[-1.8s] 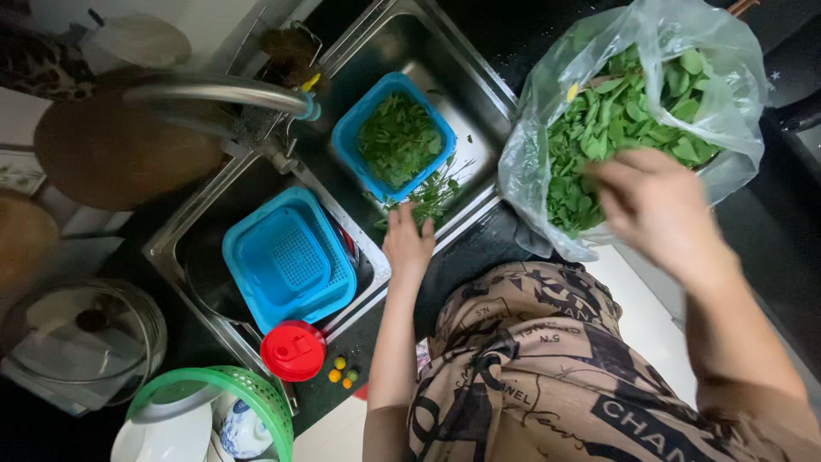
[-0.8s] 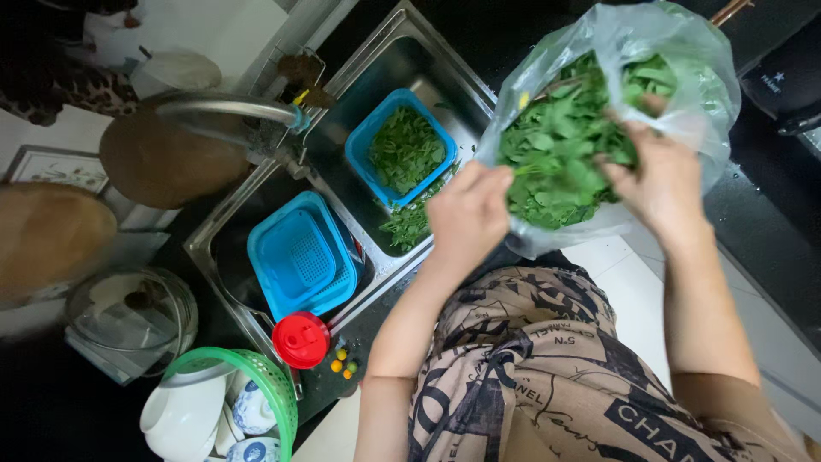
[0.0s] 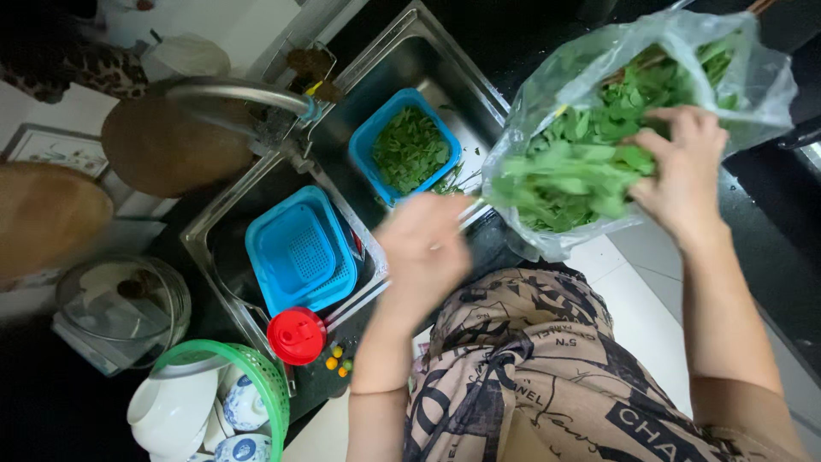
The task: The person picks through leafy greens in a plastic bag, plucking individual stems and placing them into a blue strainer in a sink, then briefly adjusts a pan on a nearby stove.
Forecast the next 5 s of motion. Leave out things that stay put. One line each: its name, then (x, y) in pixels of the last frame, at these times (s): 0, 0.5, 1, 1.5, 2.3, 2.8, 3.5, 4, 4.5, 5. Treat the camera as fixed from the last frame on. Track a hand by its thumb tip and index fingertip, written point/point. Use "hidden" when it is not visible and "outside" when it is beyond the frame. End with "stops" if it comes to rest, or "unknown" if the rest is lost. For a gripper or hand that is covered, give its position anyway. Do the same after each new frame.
leafy green stem: (558, 180) (420, 114) (405, 138) (408, 144) (398, 154) (398, 242) hidden hidden hidden hidden
left hand: (451, 211)/(460, 209) (413, 221)/(419, 210) (409, 216)/(410, 210) (406, 216)/(405, 211) (400, 244)/(406, 239) (390, 280)/(393, 276) (425, 236)/(418, 231) (461, 231)/(457, 218) (522, 252)/(516, 241) (583, 230)/(579, 219)
right hand: (627, 174)/(628, 149) (487, 199)/(483, 168) (419, 183)/(415, 180) (407, 209)/(405, 204) (395, 209)/(397, 206) (441, 93)/(439, 88) (402, 161)/(381, 129) (555, 150)/(582, 121) (755, 156)/(763, 148) (776, 210)/outside

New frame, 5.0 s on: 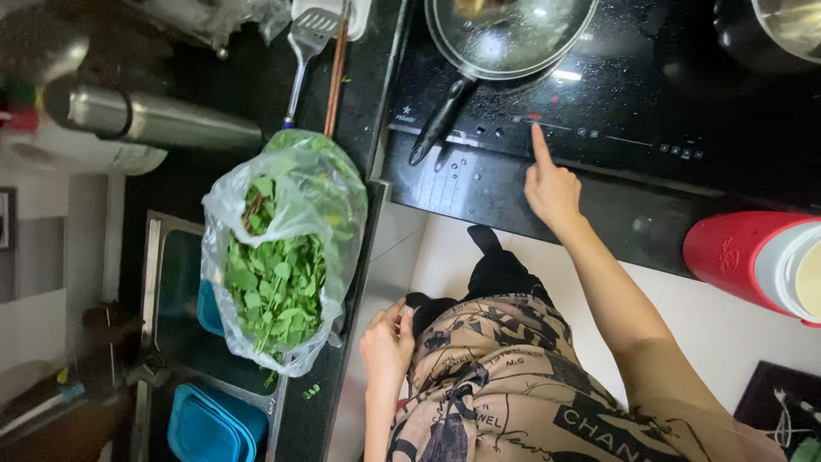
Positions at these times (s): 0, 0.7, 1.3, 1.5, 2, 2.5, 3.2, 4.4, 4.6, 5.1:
frying pan with glass lid: (508, 28) (508, 28) (494, 13) (490, 3) outside outside outside outside outside outside
left hand: (408, 310)/(403, 300) (422, 293)/(415, 283) (405, 156)/(411, 155) (394, 154)/(410, 155) (407, 156)/(422, 157) (407, 159)/(421, 159) (403, 157)/(423, 158) (397, 157)/(417, 158) (404, 158)/(422, 158) (420, 165)/(438, 166)
right hand: (534, 169)/(541, 124) (512, 172)/(513, 129) (504, 195)/(506, 160) (506, 199)/(504, 170) (501, 191)/(496, 166) (500, 199)/(495, 178) (503, 202)/(496, 189) (502, 205)/(496, 192) (504, 206)/(499, 193) (512, 212)/(505, 200)

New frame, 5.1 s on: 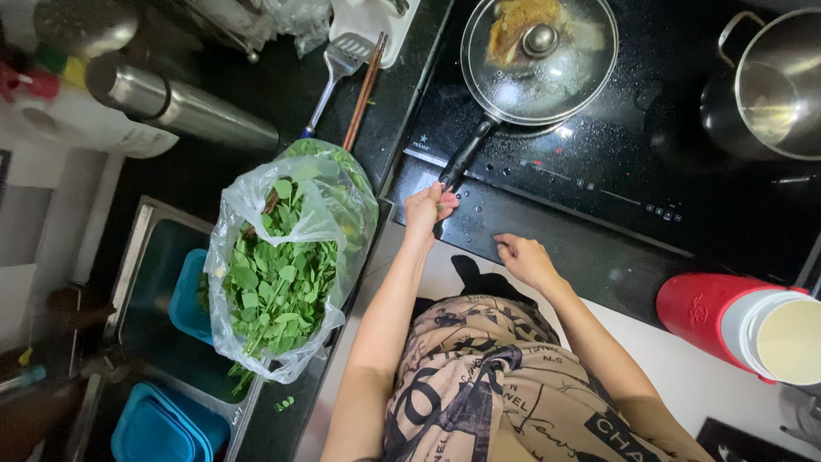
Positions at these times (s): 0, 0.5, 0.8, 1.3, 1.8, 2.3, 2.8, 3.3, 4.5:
frying pan with glass lid: (538, 59) (554, 69) (545, 73) (532, 70) (530, 62) (528, 66) (525, 70) (531, 69) hidden
left hand: (436, 183)/(449, 190) (445, 187)/(457, 195) (438, 189)/(448, 197) (435, 185)/(445, 193) (430, 171)/(441, 180) (427, 170)/(438, 181) (423, 180)/(432, 188) (435, 214)/(444, 219) (284, 272)/(286, 260)
right hand: (502, 250)/(498, 239) (506, 255)/(501, 244) (498, 256)/(494, 246) (494, 258)/(488, 248) (493, 260)/(488, 250) (493, 264)/(488, 253) (495, 263)/(490, 252) (482, 269)/(478, 259) (312, 245)/(302, 229)

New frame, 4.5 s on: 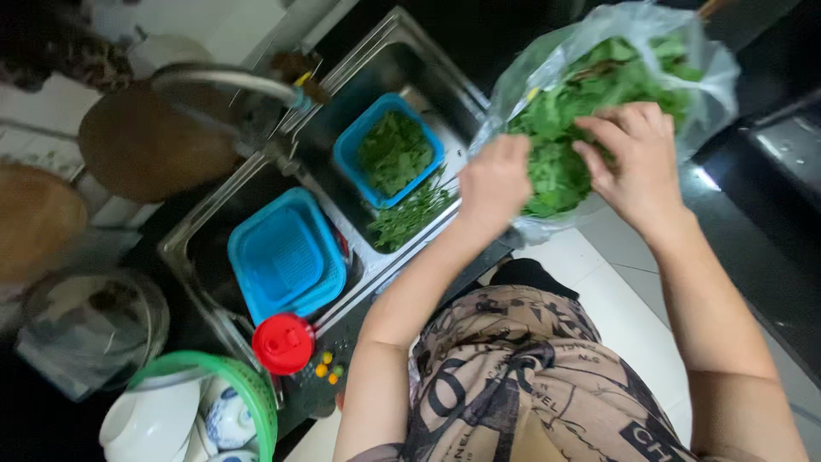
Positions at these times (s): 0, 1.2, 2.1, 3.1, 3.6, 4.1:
bunch of leafy green stems: hidden (395, 107) (344, 159) (362, 150) (366, 138) (353, 163)
left hand: (514, 162)/(520, 150) (352, 208)/(358, 206) (359, 242)/(356, 236) (376, 208)/(375, 200) (374, 220)/(378, 220) (371, 244)/(378, 240)
right hand: (581, 150)/(585, 128) (508, 183)/(503, 172) (396, 154)/(396, 152) (372, 204)/(372, 198) (392, 151)/(392, 148) (402, 119)/(405, 113)

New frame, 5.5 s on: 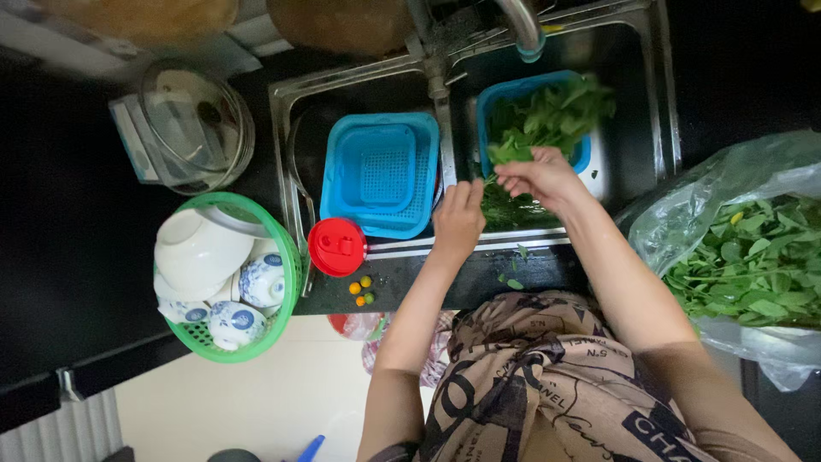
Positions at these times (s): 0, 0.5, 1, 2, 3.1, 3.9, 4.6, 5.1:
bunch of leafy green stems: (532, 128) (506, 122) (519, 126) (503, 131) (512, 150) (457, 198) (506, 152) (505, 168)
left hand: (473, 206)/(479, 181) (458, 196)/(460, 186) (468, 196)/(468, 187) (458, 230)/(469, 228) (461, 229)/(469, 230) (429, 283)/(434, 283) (461, 240)/(471, 243) (454, 249)/(464, 255)
right hand: (506, 166)/(508, 160) (543, 145)/(561, 119) (512, 146)/(509, 149) (508, 158)/(500, 161) (519, 144)/(521, 149) (551, 115)/(555, 115) (517, 145)/(508, 143) (526, 145)/(524, 148)

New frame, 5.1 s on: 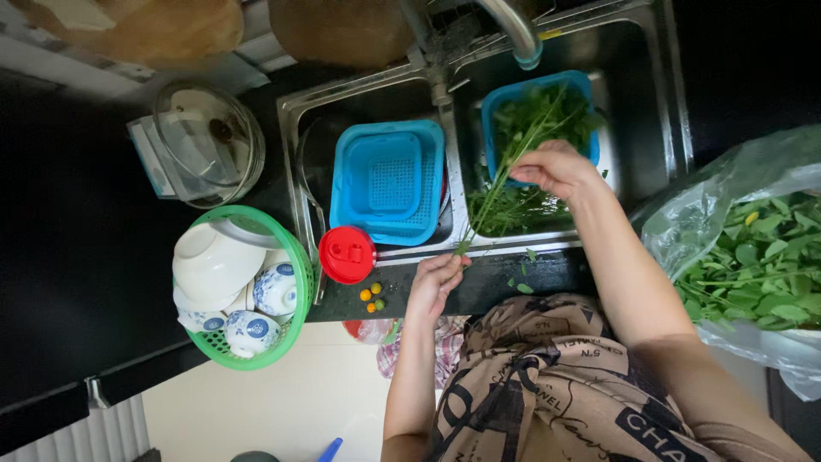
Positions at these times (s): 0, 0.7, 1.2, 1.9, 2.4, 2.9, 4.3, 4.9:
bunch of leafy green stems: (503, 177) (479, 173) (453, 242) (490, 201) (497, 205) hidden hidden hidden
leafy green stem: hidden hidden hidden hidden hidden hidden (680, 144) (506, 148)
left hand: (455, 260)/(466, 265) (436, 251)/(436, 241) (421, 280)/(422, 272) (455, 249)/(455, 241) (455, 245)/(458, 237) (500, 225)/(497, 222) (570, 229)/(578, 229) (460, 227)/(460, 223)
right hand: (523, 154)/(522, 157) (521, 139)/(523, 145) (578, 104)/(580, 103) (501, 160)/(502, 115) (498, 157)/(509, 101) (522, 98)/(520, 93) (621, 268)/(619, 247) (623, 125)/(617, 121)

